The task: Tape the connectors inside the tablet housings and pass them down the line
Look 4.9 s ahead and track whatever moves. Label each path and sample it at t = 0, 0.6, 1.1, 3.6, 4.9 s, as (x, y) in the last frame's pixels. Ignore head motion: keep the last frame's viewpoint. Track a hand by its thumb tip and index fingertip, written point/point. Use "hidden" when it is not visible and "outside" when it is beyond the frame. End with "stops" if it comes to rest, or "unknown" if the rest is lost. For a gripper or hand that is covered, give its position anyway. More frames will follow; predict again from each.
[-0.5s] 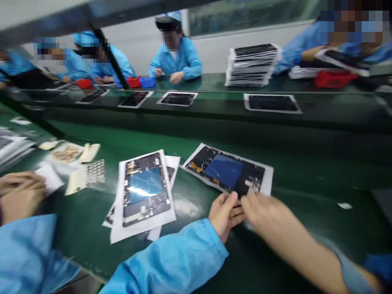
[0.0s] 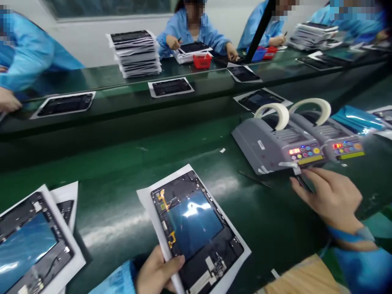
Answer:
white tape strip: (296, 169) (297, 170) (235, 215) hidden hidden
left hand: (185, 255)/(182, 252) (162, 235)/(160, 242) (158, 227)/(159, 224) (169, 219)/(169, 212) (179, 220)/(180, 209)
right hand: (294, 174)/(299, 174) (293, 175)/(304, 169) (244, 221)/(236, 217) unknown

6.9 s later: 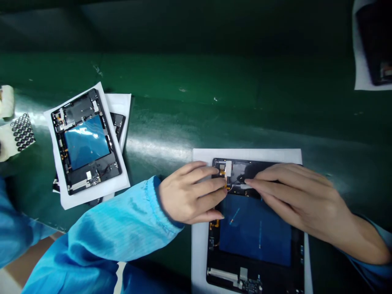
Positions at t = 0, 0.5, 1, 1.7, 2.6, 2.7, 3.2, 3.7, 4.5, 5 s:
white tape strip: (246, 186) (237, 199) (230, 205) (232, 213) (249, 197) (232, 185) (247, 217) (242, 211) (233, 190) (240, 207)
left hand: (227, 220)/(226, 193) (223, 226)/(223, 195) (219, 223)/(222, 197) (219, 227)/(221, 193) (221, 232)/(226, 194) (221, 232)/(226, 194) (220, 231)/(225, 194) (217, 230)/(225, 194) (223, 235)/(230, 192) (222, 234)/(227, 194)
right hand: (263, 187)/(250, 185) (252, 199)/(237, 190) (242, 203)/(228, 187) (240, 210)/(226, 190) (261, 200)/(250, 192) (257, 194)/(243, 186) (262, 217)/(247, 200) (247, 207)/(236, 182) (260, 206)/(245, 196) (249, 208)/(236, 190)

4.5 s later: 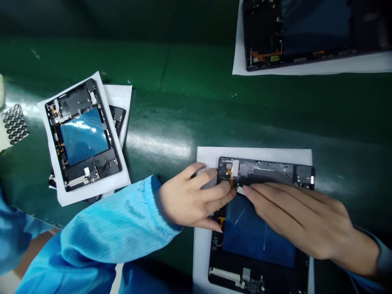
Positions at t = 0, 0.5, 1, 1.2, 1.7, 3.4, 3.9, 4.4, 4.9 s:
white tape strip: (240, 190) (246, 208) (246, 206) (248, 207) hidden (247, 186) (247, 186) hidden hidden
white tape strip: hidden hidden hidden hidden hidden hidden outside (285, 205) (276, 213)
left hand: (226, 235)/(234, 192) (226, 234)/(231, 194) (223, 232)/(230, 192) (228, 236)/(235, 190) (229, 216)/(239, 189) (218, 203)/(227, 186) (206, 183)/(221, 177) (285, 203)/(267, 192) (279, 194)/(278, 185)
right hand: (266, 208)/(252, 197) (254, 209)/(240, 190) (249, 203)/(240, 180) (250, 204)/(241, 181) unknown

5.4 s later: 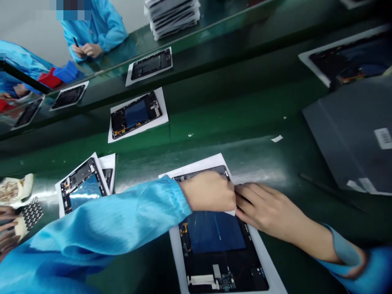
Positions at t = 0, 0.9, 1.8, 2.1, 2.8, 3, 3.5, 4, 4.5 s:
white tape strip: (231, 212) (228, 207) (229, 208) (227, 208) (235, 206) (226, 199) (228, 201) (229, 211) (225, 186)
left hand: (226, 191)/(218, 196) (220, 184)/(213, 187) (229, 186)/(222, 191) (216, 184)/(217, 184) (222, 189)/(223, 190) (223, 188)/(224, 190) (221, 188)/(222, 189) (219, 196)/(222, 189) (216, 197)/(221, 187)
right hand: (237, 205)/(236, 199) (233, 203)/(227, 191) (235, 203)/(233, 198) (232, 205)/(225, 191) (240, 201)/(231, 189) (231, 194)/(225, 182) (233, 194)/(226, 183) (234, 204)/(225, 189) (233, 190)/(225, 183)

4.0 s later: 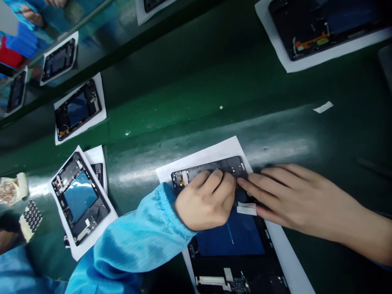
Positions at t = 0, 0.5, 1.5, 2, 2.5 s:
white tape strip: (246, 209) (240, 178) (238, 177) (240, 177) (245, 184)
left hand: (233, 193)/(236, 183) (229, 194)/(234, 180) (230, 195)/(236, 180) (232, 189)/(238, 174) (236, 193)/(237, 179)
right hand: (253, 201)/(240, 181) (250, 183)/(240, 175) (260, 187)/(242, 178) (257, 189)/(243, 183) (271, 195)/(255, 188)

